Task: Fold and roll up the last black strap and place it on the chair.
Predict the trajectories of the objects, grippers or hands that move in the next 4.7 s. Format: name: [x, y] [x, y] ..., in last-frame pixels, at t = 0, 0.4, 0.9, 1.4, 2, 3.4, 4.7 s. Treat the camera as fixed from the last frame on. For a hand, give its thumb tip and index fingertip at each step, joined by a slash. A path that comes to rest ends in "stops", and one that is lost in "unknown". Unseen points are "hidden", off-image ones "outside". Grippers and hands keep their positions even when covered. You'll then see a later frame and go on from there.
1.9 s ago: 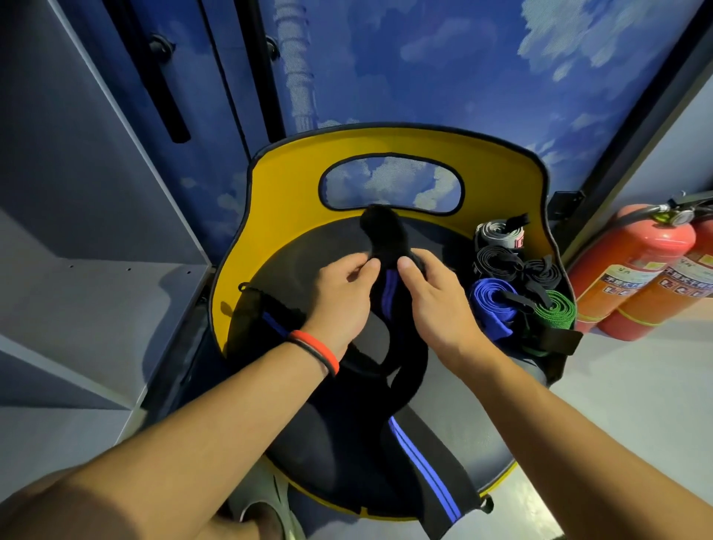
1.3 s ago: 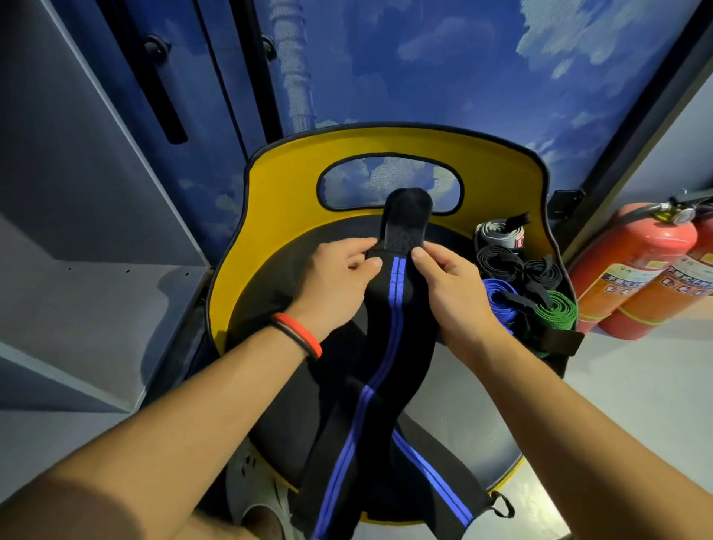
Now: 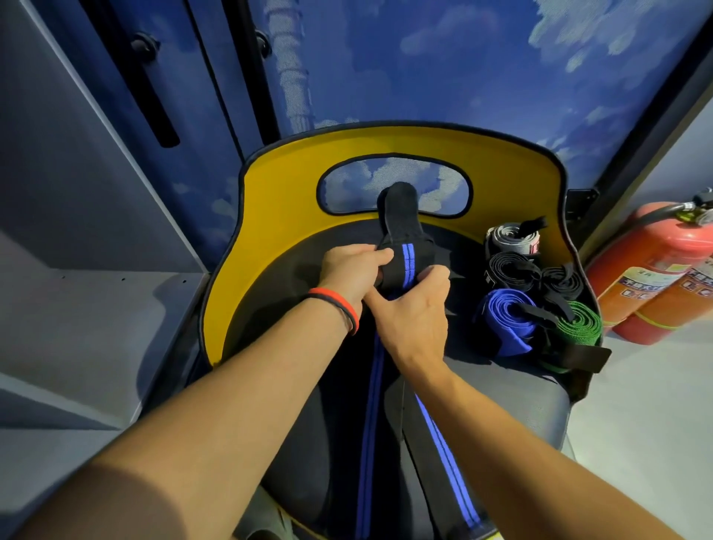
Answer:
black strap with blue stripes: [377, 362] [401, 383] [401, 383] [392, 374] [391, 376] [387, 345] [394, 354]
left hand: [390, 255]/[380, 248] [370, 259]/[362, 250] [351, 278]/[341, 274] [350, 247]/[343, 242] [346, 264]/[355, 256] [385, 315]/[369, 285] [390, 319]/[377, 306]
right hand: [365, 278]/[413, 282] [361, 302]/[397, 281] [361, 322]/[377, 289] [342, 305]/[375, 277] [346, 323]/[374, 292] [379, 429]/[400, 357] [405, 480]/[411, 408]

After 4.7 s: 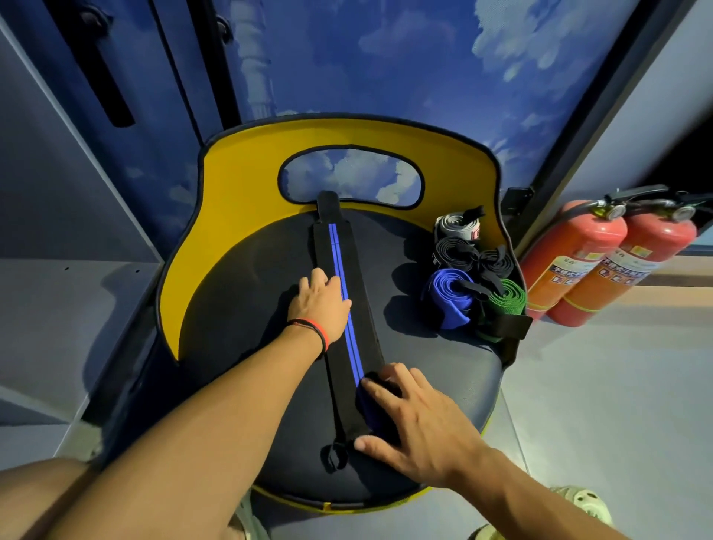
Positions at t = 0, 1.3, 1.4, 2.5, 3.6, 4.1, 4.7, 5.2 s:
black strap with blue stripes: [350, 328] [353, 329] [353, 328] [353, 321] [367, 346] stops
left hand: [348, 299]/[335, 287] [353, 429]/[356, 431] [350, 425]/[355, 432] [350, 411]/[355, 422] [364, 467]/[355, 447] [358, 419]/[352, 418] [369, 435]/[354, 410] [359, 414]/[346, 392]
right hand: [356, 434]/[364, 375] [392, 435]/[385, 425] [391, 448]/[384, 426] [400, 431]/[388, 417] [392, 430]/[391, 432] [391, 436]/[390, 418] [383, 391]/[401, 392] [391, 431]/[388, 397]

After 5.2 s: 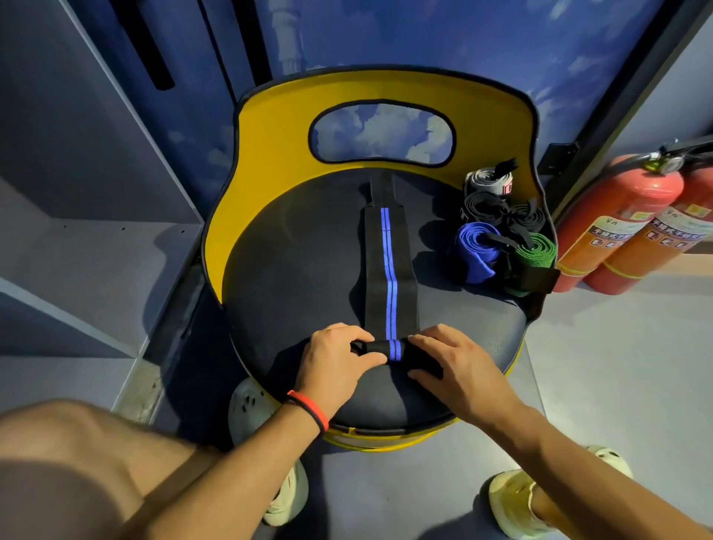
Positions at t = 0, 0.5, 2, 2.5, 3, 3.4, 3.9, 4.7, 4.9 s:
black strap with blue stripes: [391, 289] [395, 301] [396, 306] [394, 302] [398, 296] [387, 327] [395, 314] [399, 327] [399, 329]
left hand: [382, 354]/[371, 335] [381, 351]/[369, 350] [387, 332]/[354, 356] [373, 314]/[365, 327] [379, 312]/[365, 307] [371, 332]/[350, 354] [380, 333]/[362, 330] [395, 340]/[359, 357] [394, 341]/[354, 356]
right hand: [412, 371]/[410, 341] [415, 359]/[422, 348] [415, 370]/[423, 335] [412, 359]/[410, 324] [404, 341]/[408, 312] [402, 353]/[403, 354] [405, 331]/[417, 337] [408, 360]/[413, 340] [408, 357]/[415, 353]

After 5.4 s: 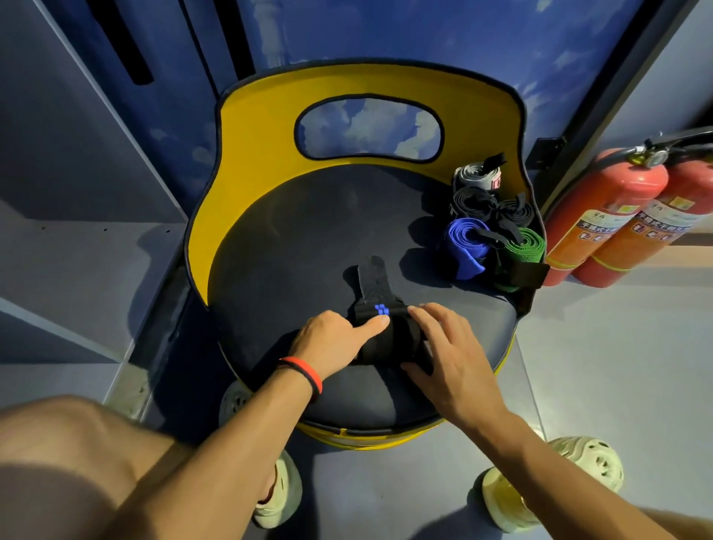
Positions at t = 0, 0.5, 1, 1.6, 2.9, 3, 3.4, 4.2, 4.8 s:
black strap with blue stripes: [384, 332] [381, 328] [382, 326] [379, 326] [380, 332] [383, 337] [383, 338] [383, 316] [387, 299]
left hand: [387, 312]/[346, 353] [369, 281]/[364, 284] [365, 249]/[360, 258] [360, 258]/[359, 265] [359, 310]/[355, 322] [367, 322]/[360, 331] [369, 323]/[364, 331] [373, 308]/[367, 317] [386, 324]/[376, 276]
right hand: [408, 366]/[412, 314] [406, 362]/[400, 321] [404, 360]/[395, 314] [396, 344]/[384, 300] [387, 355]/[387, 318] [391, 351]/[390, 317] [390, 321]/[396, 328] [389, 326]/[392, 297] [385, 304]/[398, 299]

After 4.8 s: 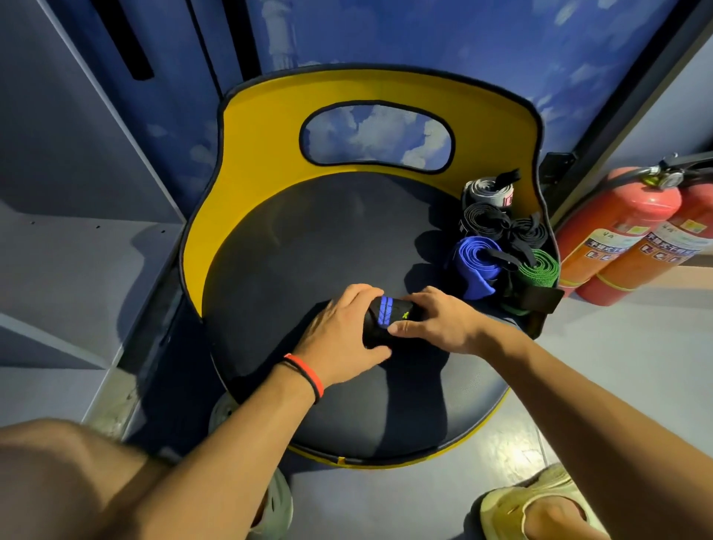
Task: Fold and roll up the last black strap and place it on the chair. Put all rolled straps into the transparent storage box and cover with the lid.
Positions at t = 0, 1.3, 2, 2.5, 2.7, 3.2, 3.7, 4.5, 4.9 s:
black strap with blue stripes: [392, 318] [428, 321] [504, 313] [506, 316] [517, 315] hidden hidden hidden hidden
left hand: [390, 346]/[381, 293] [428, 351]/[427, 296] [483, 340]/[474, 302] [476, 343]/[462, 302] [447, 318]/[439, 285] [203, 176]/[208, 155] outside unknown
right hand: [390, 325]/[402, 318] [415, 354]/[444, 316] [486, 339]/[517, 319] [493, 352]/[530, 321] [500, 332]/[518, 316] [284, 154]/[295, 148] outside outside outside

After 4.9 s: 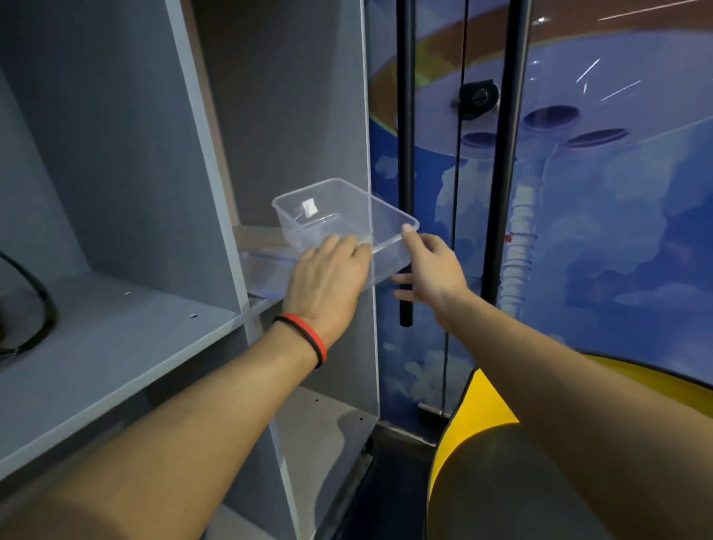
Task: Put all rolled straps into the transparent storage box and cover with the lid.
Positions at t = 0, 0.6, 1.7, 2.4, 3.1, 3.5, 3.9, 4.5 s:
transparent plastic storage box: [343, 232] [496, 381] outside outside outside outside outside outside
left hand: [344, 265]/[362, 250] [516, 433]/[491, 406] outside outside outside outside outside outside
right hand: [405, 228]/[414, 237] [611, 409]/[599, 410] outside outside outside outside outside outside

